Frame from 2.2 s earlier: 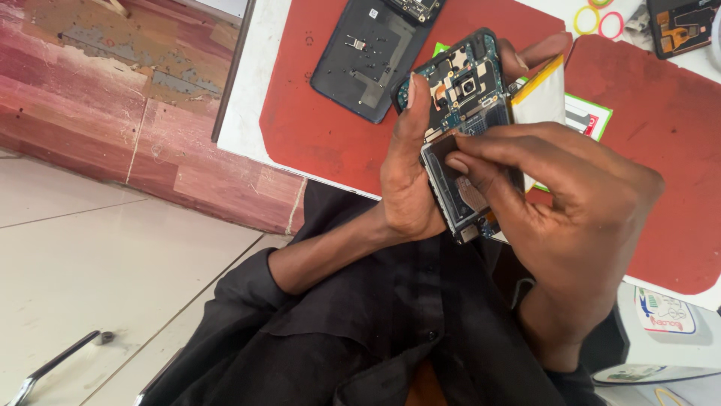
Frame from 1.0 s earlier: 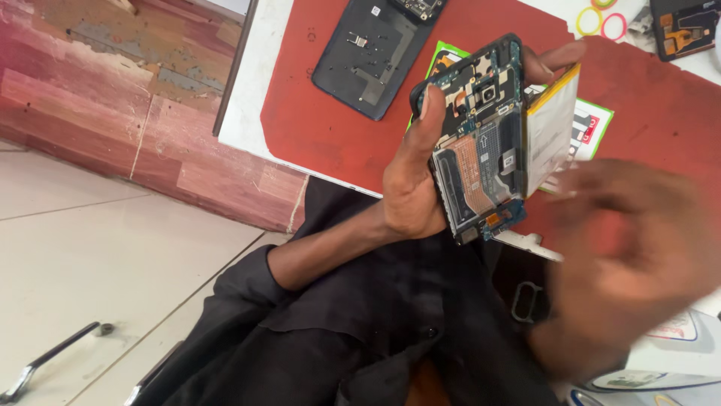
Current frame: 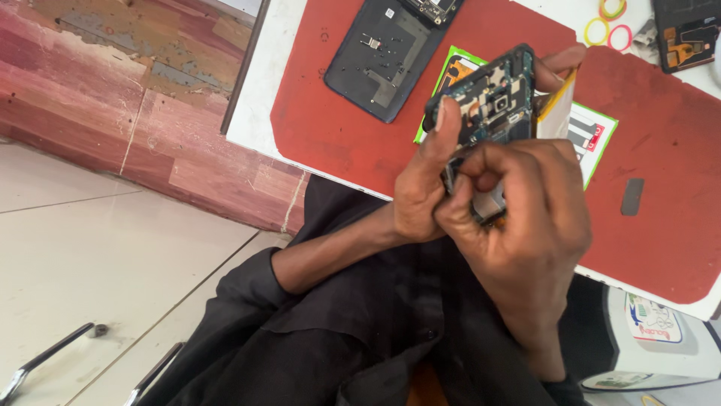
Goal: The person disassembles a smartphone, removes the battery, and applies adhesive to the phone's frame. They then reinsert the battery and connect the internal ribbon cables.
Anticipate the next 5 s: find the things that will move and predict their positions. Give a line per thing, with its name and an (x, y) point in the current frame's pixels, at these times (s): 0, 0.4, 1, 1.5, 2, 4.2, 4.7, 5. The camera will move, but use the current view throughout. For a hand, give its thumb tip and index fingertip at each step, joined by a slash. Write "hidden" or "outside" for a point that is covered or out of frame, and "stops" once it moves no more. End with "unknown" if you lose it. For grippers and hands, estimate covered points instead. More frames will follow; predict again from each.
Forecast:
opened smartphone frame: (489, 135) (505, 139) (513, 147) (464, 135) (485, 154) (471, 141) (461, 123) (458, 126)
yellow-edged phone battery: (555, 118) (558, 120) (583, 119) (559, 122) (575, 162) (558, 149) (551, 110) (549, 109)
left hand: (434, 120)/(498, 127) (460, 141)/(522, 159) (451, 153)/(545, 112) (369, 64)/(512, 67) (403, 55)/(541, 86) (404, 45)/(543, 58) (380, 50)/(522, 37) (380, 59)/(508, 32)
right hand: (447, 170)/(478, 166) (469, 185)/(494, 193) (510, 196)/(537, 197) outside outside (662, 265)/(676, 263) (487, 255)/(511, 245) (490, 256)/(516, 245)

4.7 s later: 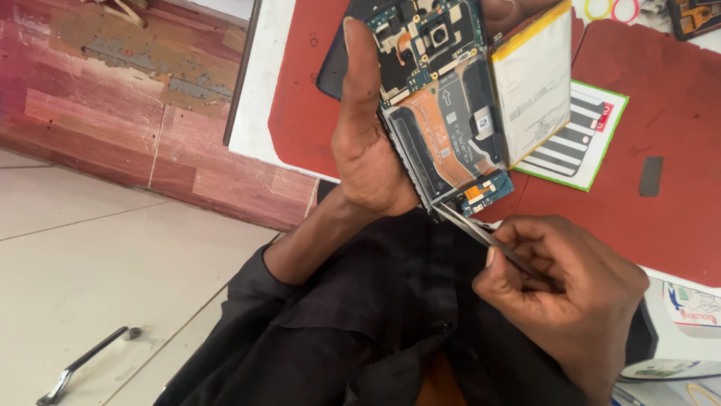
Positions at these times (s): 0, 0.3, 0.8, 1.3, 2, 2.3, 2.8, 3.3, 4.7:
opened smartphone frame: (442, 107) (440, 111) (439, 109) (437, 108) (422, 100) (414, 99) (424, 99) (426, 95) (433, 100)
yellow-edged phone battery: (533, 83) (531, 83) (525, 81) (521, 78) (511, 60) (503, 59) (515, 61) (518, 56) (521, 55)
metal tweezers: (493, 242) (496, 241) (501, 234) (501, 232) (487, 227) (487, 225) (491, 222) (486, 219) (475, 213)
left hand: (352, 41)/(495, 11) (353, 50)/(481, 8) (352, 57)/(474, 16) (348, 61)/(462, 55) (316, 68)/(431, 49) (301, 71)/(425, 35) (309, 67)/(445, 39) (317, 58)/(448, 32) (323, 65)/(439, 26)
right hand: (484, 241)/(509, 230) (488, 242)/(514, 229) (495, 234)/(518, 223) (498, 231)/(516, 219) (485, 230)/(504, 218) (483, 228)/(504, 214) (486, 222)/(508, 211) (475, 219)/(497, 204) (458, 207)/(491, 202)

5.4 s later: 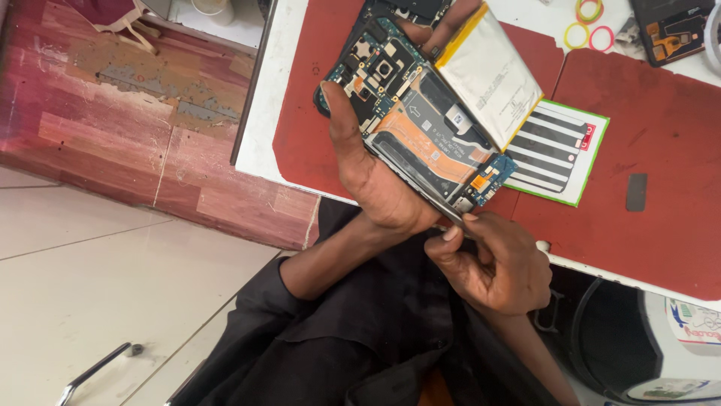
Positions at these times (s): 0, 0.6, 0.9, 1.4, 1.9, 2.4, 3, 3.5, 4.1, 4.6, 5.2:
opened smartphone frame: (417, 122) (435, 130) (429, 124) (435, 127) (435, 129) (422, 124) (414, 118) (416, 125) (439, 132) (435, 143) (429, 130)
yellow-edged phone battery: (489, 79) (505, 95) (506, 89) (512, 92) (507, 95) (500, 85) (489, 81) (486, 83) (505, 113) (503, 101) (508, 123)
metal tweezers: (460, 222) (492, 214) (512, 216) (504, 209) (498, 200) (482, 190) (459, 205) (469, 194) (479, 207) (477, 218) (472, 191)
left hand: (320, 94)/(418, 53) (354, 98)/(447, 78) (343, 88)/(445, 62) (350, 91)/(455, 66) (353, 98)/(457, 71) (353, 92)/(440, 66) (358, 92)/(423, 63) (368, 98)/(421, 62) (449, 163)/(452, 142) (457, 148)/(470, 122) (412, 112)/(429, 60)
right hand: (454, 218)/(478, 215) (482, 220)/(502, 209) (508, 213)/(526, 199) (498, 202)/(517, 185) (486, 203)/(515, 185) (464, 190)/(491, 176) (445, 196)/(469, 191) (460, 193)/(470, 171) (485, 202)/(492, 197) (480, 225)/(493, 218) (481, 194)/(486, 170)

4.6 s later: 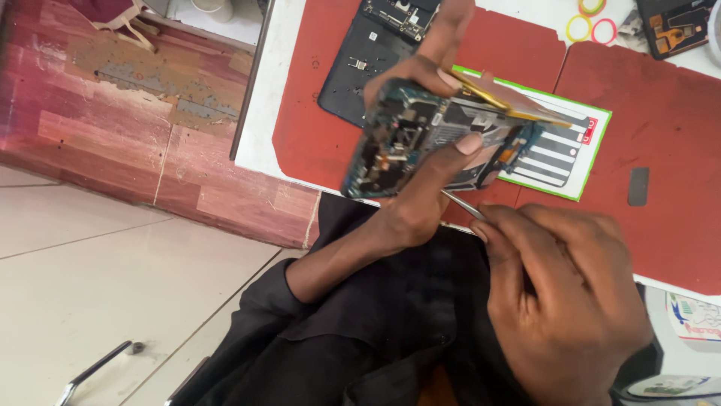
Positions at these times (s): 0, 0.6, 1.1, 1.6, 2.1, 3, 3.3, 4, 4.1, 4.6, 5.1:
opened smartphone frame: (439, 141) (434, 127) (432, 126) (435, 127) (430, 130) (435, 99) (436, 89) (384, 107) (386, 111) (406, 123) (430, 119)
yellow-edged phone battery: (509, 99) (515, 121) (522, 121) (516, 118) (517, 119) (525, 98) (535, 80) (497, 120) (499, 127) (516, 152) (612, 134)
metal tweezers: (482, 218) (477, 190) (507, 200) (466, 221) (456, 205) (445, 205) (477, 197) outside outside hidden hidden
left hand: (462, 146)/(475, 120) (417, 109)/(435, 56) (413, 111)/(434, 65) (419, 151)/(447, 132) (419, 121)/(437, 57) (408, 84)/outside (405, 58)/outside (330, 77)/(378, 29) (334, 80)/(385, 38) (361, 88)/(416, 51) (403, 63)/(451, 31)
right hand: (484, 225)/(498, 218) (485, 193)/(492, 169) (486, 197)/(504, 178) (463, 211)/(465, 178) (480, 204)/(460, 179) (473, 176)/(455, 163) (481, 174)/(482, 153) (716, 200)/outside (719, 198)/outside outside (620, 165)/(609, 147)

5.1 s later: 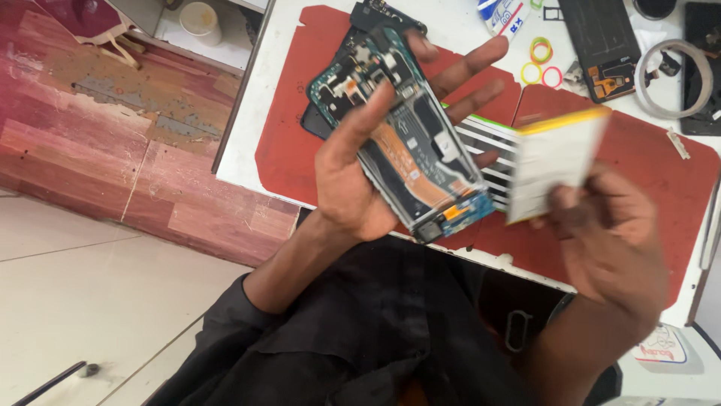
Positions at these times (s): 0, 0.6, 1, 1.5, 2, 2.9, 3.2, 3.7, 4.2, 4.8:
opened smartphone frame: (403, 138) (407, 134) (408, 139) (407, 144) (410, 143) (403, 145) (408, 150) (403, 148) (407, 143) (443, 123)
yellow-edged phone battery: (554, 164) (610, 204) (532, 171) (449, 160) (443, 158) (432, 160) (435, 168) (427, 165) (429, 167) (460, 144)
left hand: (381, 89)/(421, 66) (430, 137)/(426, 54) (425, 183)/(420, 47) (425, 207)/(420, 56) (429, 200)/(418, 61) (420, 208)/(406, 72) (427, 212)/(413, 69) (422, 188)/(410, 57) (430, 184)/(422, 56) (440, 178)/(427, 65)
right hand: (562, 189)/(553, 174) (604, 208)/(618, 187) (544, 191)/(562, 180) (476, 194)/(487, 177) (447, 193)/(461, 175) (455, 214)/(442, 184) (456, 204)/(451, 189) (486, 188)/(515, 173) (461, 212)/(473, 166) (470, 193)/(476, 166)

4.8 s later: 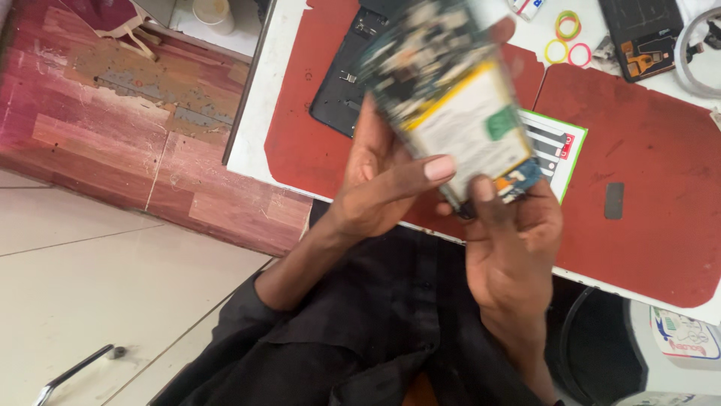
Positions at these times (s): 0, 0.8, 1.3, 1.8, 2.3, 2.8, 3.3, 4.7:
opened smartphone frame: (453, 107) (475, 98) (480, 98) (470, 102) (473, 134) (485, 146) (486, 162) (462, 129)
yellow-edged phone battery: (471, 130) (488, 121) (492, 123) (482, 126) (472, 164) (476, 178) (475, 191) (464, 157)
left hand: (448, 168)/(434, 44) (445, 133)/(434, 77) (458, 148)/(428, 69) (453, 139)/(434, 77) (441, 136)/(440, 94) (446, 148)/(454, 110) (457, 163)/(463, 146) (436, 133)/(433, 89)
right hand: (483, 182)/(490, 153) (489, 171)/(506, 141) (475, 177)/(501, 146) (467, 180)/(495, 148) (585, 183)/(541, 143) (515, 178)/(513, 173) (528, 163)/(521, 156) (496, 186)/(515, 134)

